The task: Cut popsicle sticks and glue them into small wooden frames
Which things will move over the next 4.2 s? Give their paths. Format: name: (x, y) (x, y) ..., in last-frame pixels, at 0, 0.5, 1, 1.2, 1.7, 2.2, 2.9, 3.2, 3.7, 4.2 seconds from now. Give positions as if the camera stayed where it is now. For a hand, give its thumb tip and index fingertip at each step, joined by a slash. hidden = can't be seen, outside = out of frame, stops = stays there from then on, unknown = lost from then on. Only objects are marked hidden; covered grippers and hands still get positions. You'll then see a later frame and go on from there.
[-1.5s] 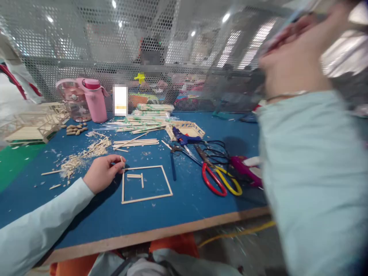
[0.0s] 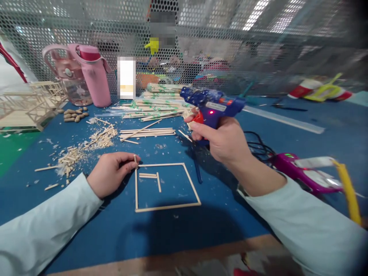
blue hot glue gun: (213, 106) (282, 171) (247, 130) (221, 100) (178, 138) (166, 156) (164, 156) (164, 157) (171, 151) (199, 121)
short wooden stick: (136, 159) (134, 160) (135, 159) (134, 159) (136, 162) (125, 152) (129, 156) (129, 156) (131, 157) (134, 161)
left hand: (139, 162)/(140, 163) (139, 163)/(139, 164) (140, 162)/(140, 162) (138, 161)/(140, 153) (136, 164)/(143, 156) (128, 153)/(128, 145) (130, 156)/(131, 149) (130, 156)/(132, 150) (133, 157)/(134, 150) (135, 161)/(138, 155)
right hand: (190, 121)/(189, 118) (264, 170)/(267, 169) unknown

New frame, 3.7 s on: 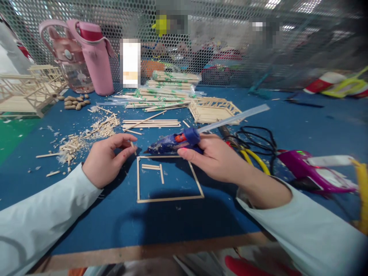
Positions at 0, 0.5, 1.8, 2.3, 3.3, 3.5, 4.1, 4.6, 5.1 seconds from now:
blue hot glue gun: (175, 143) (208, 111) (214, 116) (212, 117) (218, 117) stops
short wooden stick: (133, 147) (137, 152) (140, 153) (139, 151) stops
left hand: (135, 147)/(136, 141) (138, 151)/(140, 146) (137, 152)/(142, 146) (136, 156)/(138, 134) (131, 158)/(135, 133) (132, 158)/(134, 131) (133, 160)/(133, 132) (133, 161)/(134, 131) (132, 159)/(129, 128)
right hand: (177, 148)/(180, 155) (207, 118)/(205, 132) (223, 124)/(218, 104) (227, 124)/(220, 117) (142, 158)/(140, 149) (146, 155)/(143, 155) (143, 153)/(141, 158) (141, 154)/(138, 157) (177, 155)/(171, 161)

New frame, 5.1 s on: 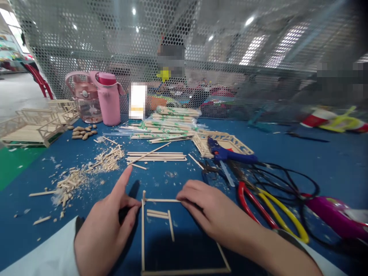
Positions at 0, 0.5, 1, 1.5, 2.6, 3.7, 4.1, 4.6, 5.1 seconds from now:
rectangular wooden stick frame: (179, 235) (180, 235) (176, 237) (173, 234) (171, 223) (158, 217) (159, 206) (161, 204) (160, 207)
short wooden stick: (144, 195) (144, 195) (144, 195) (141, 195) (155, 172) (180, 178) (182, 175) stops
short wooden stick: (171, 226) (171, 226) (171, 226) (171, 234) (185, 207) (187, 190) (187, 246) (180, 251) (175, 257)
left hand: (133, 202)/(132, 164) (133, 201)/(135, 165) (123, 188)/(125, 167) (146, 267)/(149, 270) (127, 205)/(131, 214) outside/(137, 259) (143, 231)/(142, 218) (179, 262)/(174, 218) (156, 232)/(151, 178)
right hand: (185, 198)/(177, 205) (184, 197)/(177, 204) (183, 203)/(176, 203) (174, 223)/(172, 228) (189, 205)/(192, 210) (193, 193)/(186, 184) (195, 235)/(186, 242) (174, 252)/(168, 229) (176, 242)/(169, 247)

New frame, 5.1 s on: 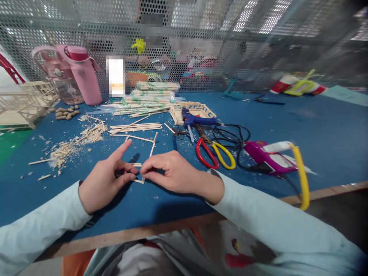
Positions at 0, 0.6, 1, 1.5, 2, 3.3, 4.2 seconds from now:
blue hot glue gun: (192, 119) (192, 119) (192, 119) (191, 118) (197, 130) (168, 157) (172, 154)
short wooden stick: (143, 177) (141, 179) (146, 174) (142, 177) (121, 154) (127, 161) (128, 162)
left hand: (134, 172)/(131, 140) (141, 179)/(137, 142) (139, 180)/(139, 145) (140, 178)/(141, 148) (124, 155)/(125, 152) (132, 165)/(132, 161) (133, 165)/(133, 166)
right hand: (146, 173)/(142, 177) (147, 178)/(141, 184) (152, 177)/(134, 165) (199, 125)/(189, 116) (199, 140)/(198, 144) (174, 165)/(164, 162) (178, 163)/(173, 162)

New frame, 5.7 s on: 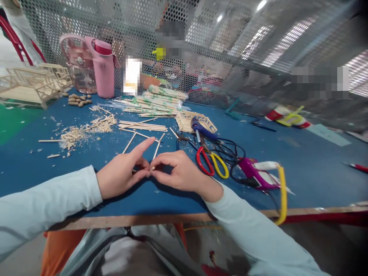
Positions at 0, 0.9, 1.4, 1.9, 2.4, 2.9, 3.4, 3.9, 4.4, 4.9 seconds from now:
rectangular wooden stick frame: (141, 152) (141, 153) (141, 153) (141, 152) (143, 145) (149, 151) stops
short wooden stick: (162, 137) (162, 137) (162, 137) (162, 137) (168, 137) (177, 151) stops
short wooden stick: (153, 169) (152, 170) (152, 171) (150, 172) (137, 162) stops
left hand: (148, 171)/(155, 138) (141, 173)/(141, 176) (141, 172)/(140, 176) (140, 172)/(140, 177) (133, 156)/(131, 163) (131, 151)/(133, 155) (122, 133)/(124, 131) (122, 132)/(123, 127) (127, 150)/(127, 145) (127, 148)/(129, 143)
right hand: (152, 172)/(149, 173) (153, 172)/(150, 175) (151, 172)/(152, 176) (152, 175)/(150, 174) (169, 174)/(160, 180) (166, 187)/(158, 195) (203, 123)/(198, 121) (192, 126)/(187, 125) (186, 136)/(179, 133) (187, 149)/(180, 148)

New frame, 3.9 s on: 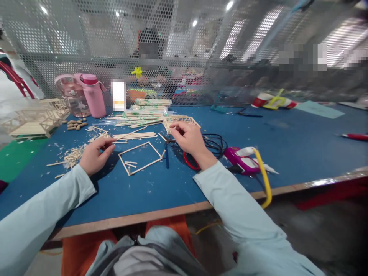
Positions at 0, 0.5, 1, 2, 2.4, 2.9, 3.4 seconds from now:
rectangular wooden stick frame: (140, 157) (141, 157) (142, 157) (134, 160) (136, 160) (136, 164) (135, 163)
short wooden stick: (163, 154) (163, 154) (164, 153) (141, 139) (140, 138) (127, 142) (121, 144)
short wooden stick: (129, 170) (129, 170) (130, 170) (153, 164) (153, 165) (155, 158) (155, 152)
left hand: (115, 146)/(116, 141) (122, 160)/(122, 156) (122, 159)/(124, 155) (111, 178)/(122, 177) (123, 160)/(126, 162) (127, 171)/(126, 174) (133, 172)/(131, 175)
right hand: (173, 130)/(169, 130) (172, 139)/(166, 138) (175, 150)/(169, 151) (167, 159)/(147, 153) (181, 153)/(176, 151) (177, 160)/(173, 158) (150, 178)/(154, 174)

